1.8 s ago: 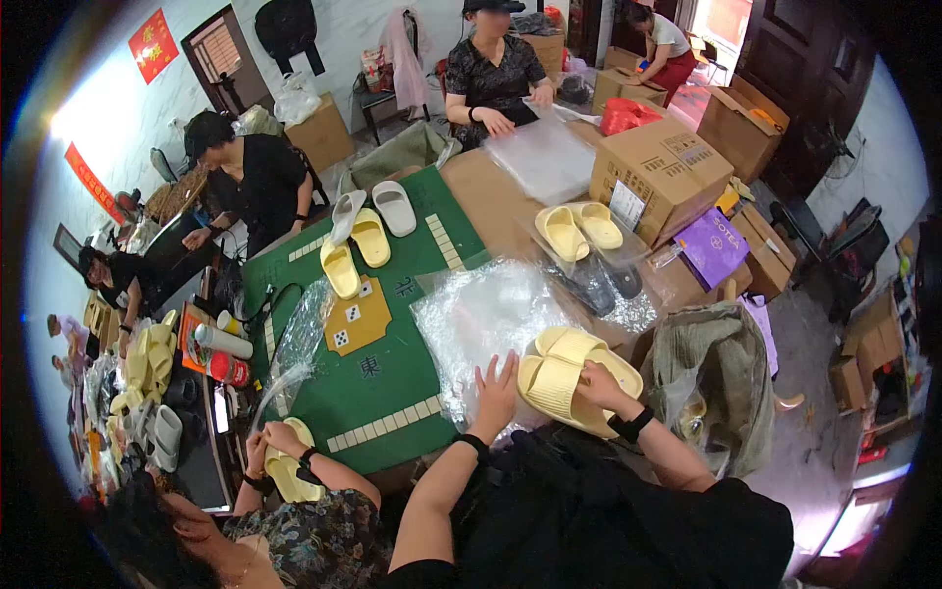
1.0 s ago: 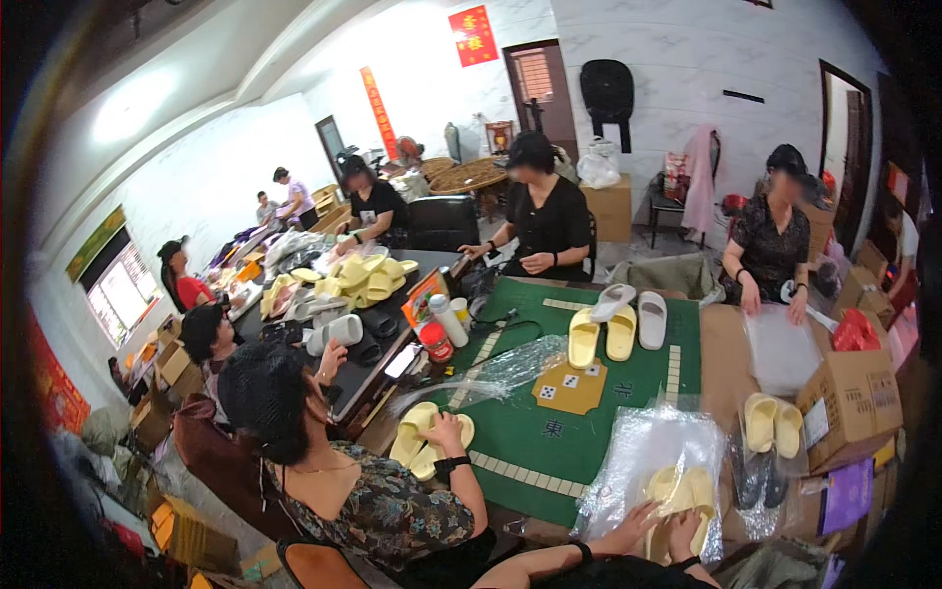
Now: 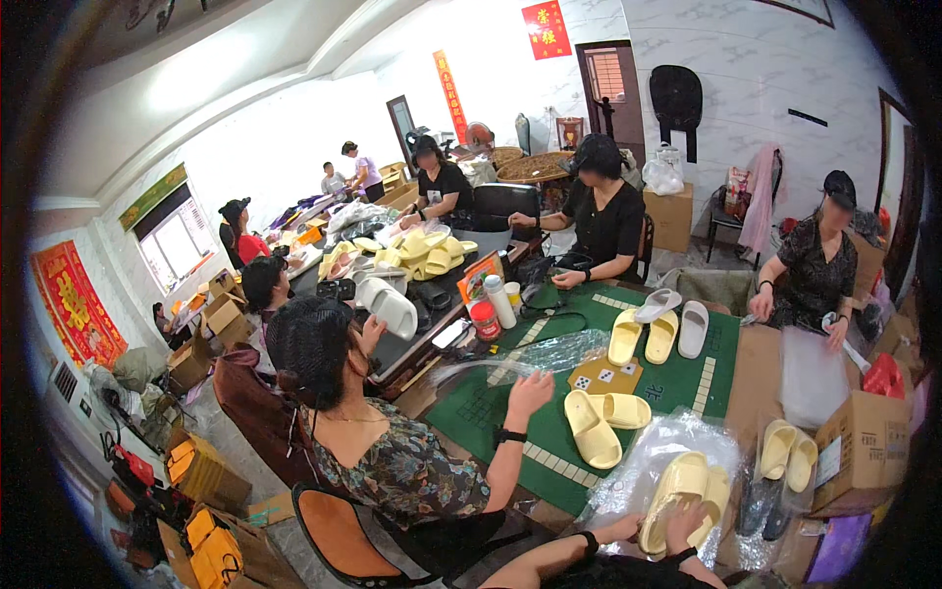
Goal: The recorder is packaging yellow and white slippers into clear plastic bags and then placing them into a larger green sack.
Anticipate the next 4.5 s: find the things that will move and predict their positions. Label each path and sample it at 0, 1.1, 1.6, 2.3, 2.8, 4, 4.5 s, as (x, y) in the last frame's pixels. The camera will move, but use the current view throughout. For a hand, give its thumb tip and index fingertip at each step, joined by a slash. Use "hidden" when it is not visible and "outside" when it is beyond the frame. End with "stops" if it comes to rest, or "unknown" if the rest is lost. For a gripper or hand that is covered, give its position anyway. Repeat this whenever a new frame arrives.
pair of yellow slippers: (686, 504) (673, 501) (675, 489) (675, 487) (675, 486) (689, 470) (699, 493)
clear plastic bag: (662, 483) (669, 486) (667, 480) (667, 480) (673, 489) (682, 477) (691, 495)
left hand: (643, 528)/(653, 524) (631, 542)/(630, 546) (631, 547)/(624, 549) (627, 549)/(623, 547) (621, 556)/(620, 553) (656, 508)/(654, 519) (683, 547)/(674, 559)
right hand: (682, 502)/(696, 499) (647, 533)/(665, 507) (636, 538)/(662, 506) (655, 558)/(676, 523) (645, 538)/(651, 537) (661, 523)/(644, 543) (689, 511)/(670, 537)

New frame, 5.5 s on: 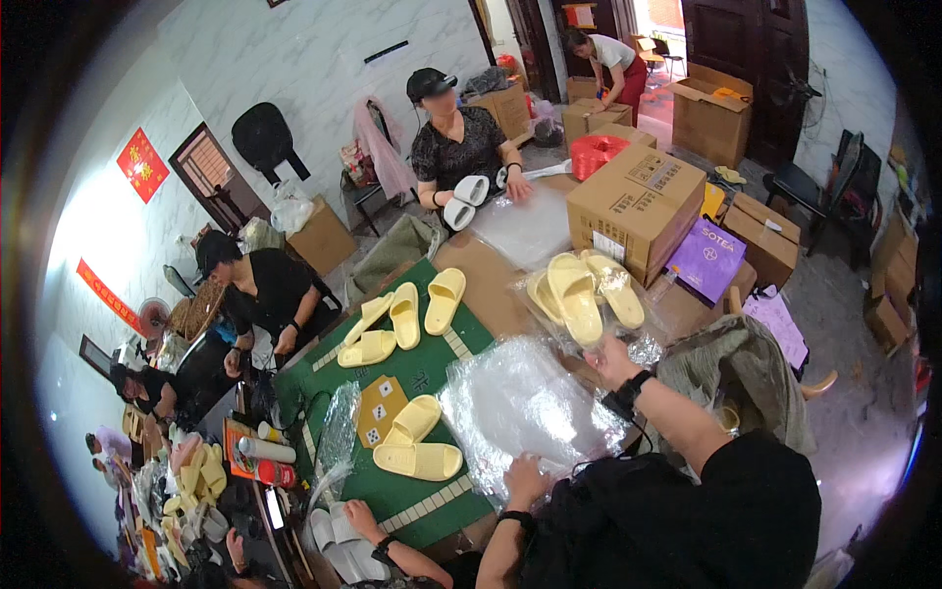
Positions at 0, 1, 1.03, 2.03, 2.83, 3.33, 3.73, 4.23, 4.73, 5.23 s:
pair of yellow slippers: (415, 443) (415, 443) (415, 442) (425, 437) (525, 398) (540, 393) (539, 393) (540, 392) (529, 410) (567, 448)
left hand: (548, 472)/(538, 457) (451, 446)/(420, 438) (449, 451)/(419, 440) (410, 430)/(420, 421) (530, 397)/(537, 390) (549, 476)/(555, 458) (555, 483)/(556, 463) (552, 485)/(554, 463) (542, 475)/(536, 460) (530, 467)/(526, 454)
right hand: (600, 329)/(594, 334) (572, 466)/(561, 451) (571, 466)/(560, 450) (572, 464)/(562, 451) (581, 444)/(581, 440) (528, 426)/(524, 418) (533, 403)/(535, 394) (528, 407)/(535, 395) (531, 415)/(528, 405) (564, 435)/(555, 444)

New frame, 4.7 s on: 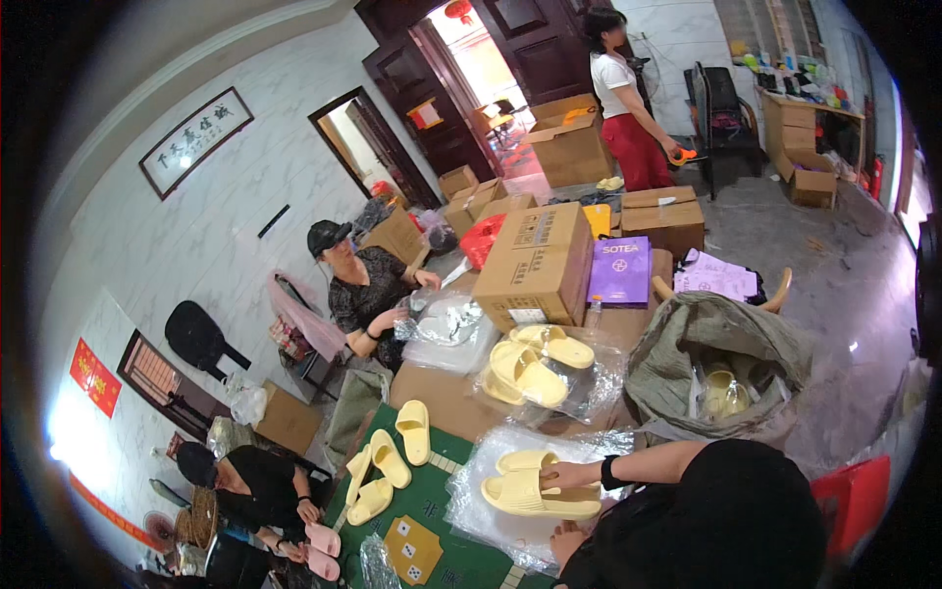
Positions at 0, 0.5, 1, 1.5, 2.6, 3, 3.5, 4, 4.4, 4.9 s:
pair of yellow slippers: (537, 484) (587, 496) (602, 498) (595, 470) (552, 478) (552, 478) (550, 480) (530, 471) (521, 471) (548, 473)
clear plastic bag: (533, 493) (525, 492) (527, 486) (523, 489) (540, 491) (546, 485) (544, 486) (535, 482) (532, 487) (550, 481)
left hand: (585, 530)/(572, 521) (571, 529)/(561, 521) (543, 510)/(537, 509) (536, 504)/(530, 496) (575, 510)/(567, 492) (569, 531)/(550, 524) (571, 533)/(562, 528) (573, 533)/(564, 526) (563, 510)/(559, 511) (607, 488)/(602, 489)
right hand: (541, 488)/(535, 481) (577, 487)/(575, 499) (592, 496)/(590, 499) (585, 482)/(590, 478) (564, 500)/(561, 483) (606, 494)/(612, 488) (590, 508)/(599, 500) (594, 485)/(587, 477) (577, 495)/(588, 492) (571, 472)/(564, 486)

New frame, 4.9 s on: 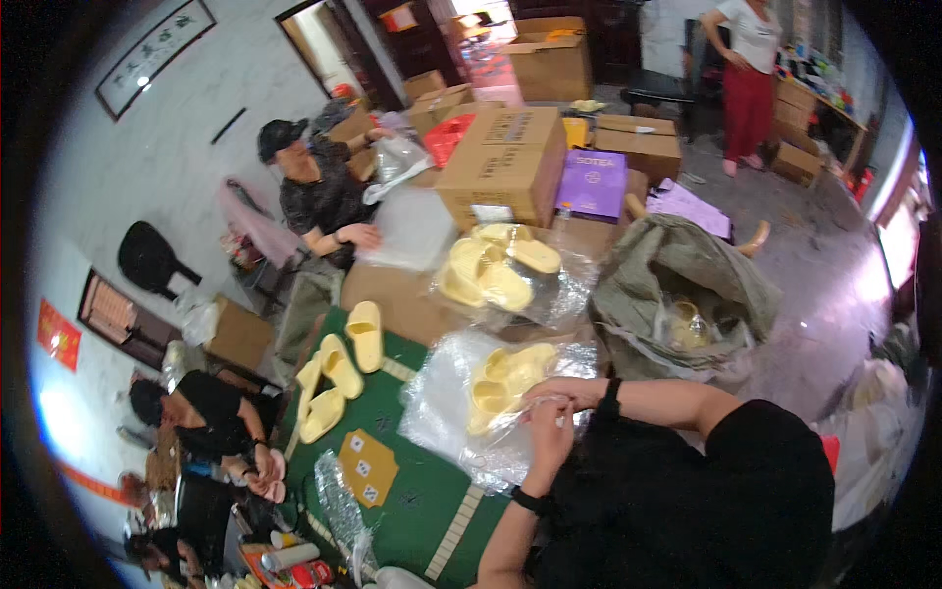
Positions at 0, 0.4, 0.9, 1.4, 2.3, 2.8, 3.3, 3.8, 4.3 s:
pair of yellow slippers: (508, 268) (508, 268) (508, 268) (508, 268) (508, 268) (485, 272) (474, 291) (481, 275) (516, 244)
clear plastic bag: (521, 277) (521, 277) (521, 277) (521, 277) (521, 277) (491, 276) (479, 293) (486, 279) (527, 249)
pair of yellow slippers: (509, 386) (565, 302) (693, 327) (699, 317) hidden hidden hidden hidden hidden
clear plastic bag: (512, 395) (567, 308) (691, 333) (696, 322) hidden hidden hidden hidden hidden
bagged yellow slippers: (465, 283) (465, 283) (465, 283) (465, 283) (465, 283) (477, 265) (467, 283) (469, 272) (516, 294)
large green woven sack: (684, 302) (684, 302) (680, 317) (680, 307) (618, 322) (618, 319) (614, 333) (618, 327) (622, 323)
left hand: (570, 406)/(566, 407) (621, 399)/(607, 381) (635, 359)/(640, 366) (667, 374)/(651, 389) (622, 390)/(610, 379) (625, 383)/(611, 372) (619, 383)/(604, 373) (625, 376)/(609, 366) (625, 372)/(611, 365)
right hand: (533, 386)/(524, 401) (618, 329)/(601, 330) (704, 360)/(699, 363) (671, 341)/(678, 343) (514, 240)/(515, 242) (537, 262)/(544, 258) (517, 275)/(516, 279) (512, 247)/(506, 249) (517, 212)/(504, 214)

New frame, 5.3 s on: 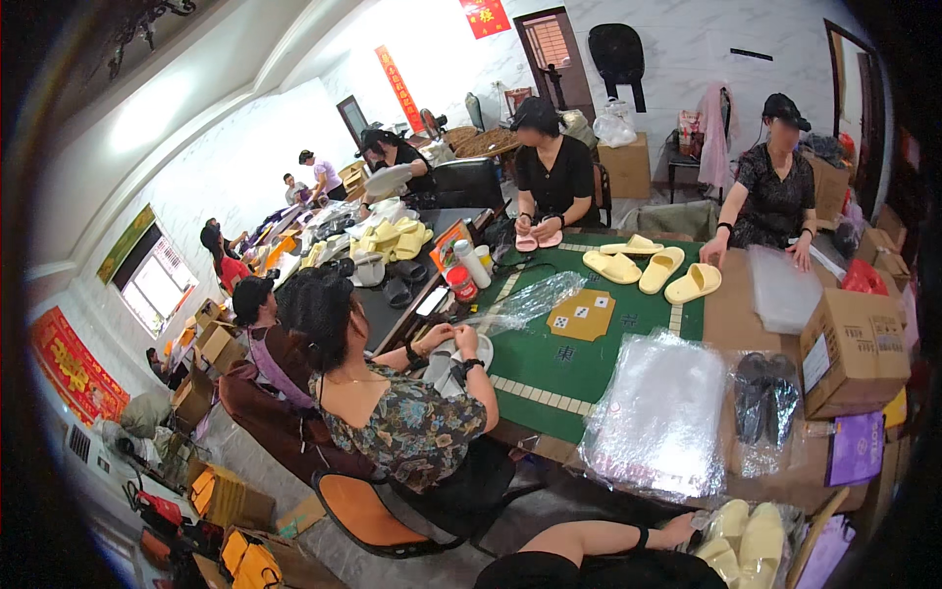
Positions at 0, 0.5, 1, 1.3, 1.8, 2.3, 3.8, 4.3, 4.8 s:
pair of yellow slippers: (748, 545) (762, 576) outside outside (734, 562) (731, 554) (725, 552) (720, 549) (696, 567)
clear plastic bag: (748, 548) (761, 580) outside outside (733, 567) (732, 557) (726, 555) (723, 548) (719, 548)
bagged yellow slippers: (718, 560) (719, 587) outside outside (713, 559) (704, 561) (701, 556) (702, 547) (703, 546)
left hand: (702, 522)/(698, 516) (702, 511)/(704, 506) (698, 532)/(700, 520) (701, 536)/(693, 536) (681, 535)/(687, 531) (700, 538)/(708, 532) (691, 542)/(693, 540) (689, 533)/(692, 531) (676, 533)/(661, 537)
right hand: (810, 434)/(804, 428) (790, 466)/(784, 463) outside outside (768, 576)/(764, 563) (714, 568)/(713, 568) (702, 558)/(718, 548) (682, 556)/(701, 551) (743, 424)/(764, 422)

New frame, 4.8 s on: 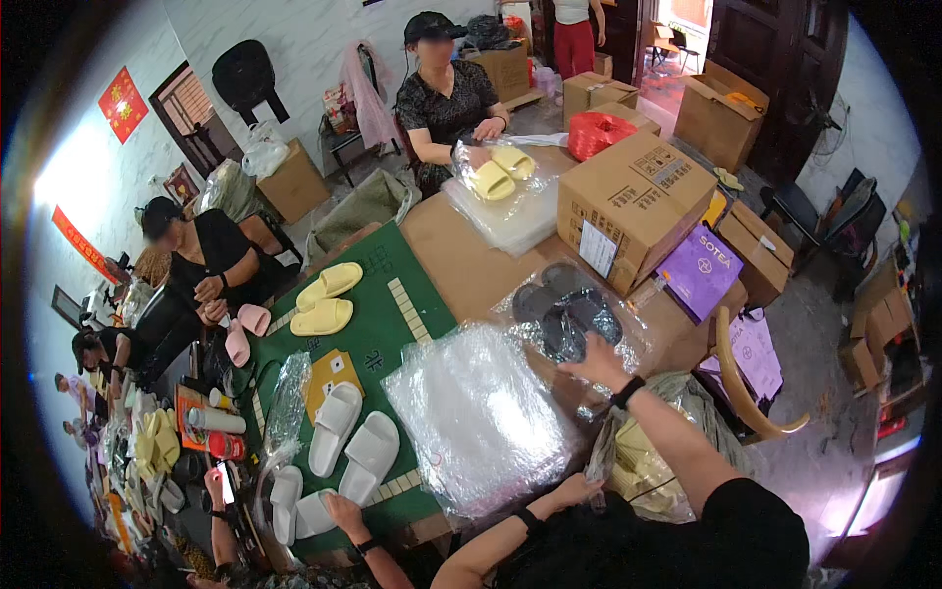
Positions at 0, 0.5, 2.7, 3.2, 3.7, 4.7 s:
bagged black slippers: (568, 314) (604, 314) (801, 465) stops
large green woven sack: (662, 442) (650, 445) (710, 456) (718, 443) (707, 443) (708, 468)
left hand: (603, 481)/(594, 488) (602, 469)/(598, 474) (624, 453)/(615, 455) (607, 437)/(603, 438) (621, 420)/(623, 420) (623, 481)/(618, 440)
right hand: (567, 362)/(587, 338) (666, 311)/(660, 311) (795, 470)/(794, 467) (807, 435)/(814, 431) (649, 516)/(656, 498) (570, 541)/(585, 531)

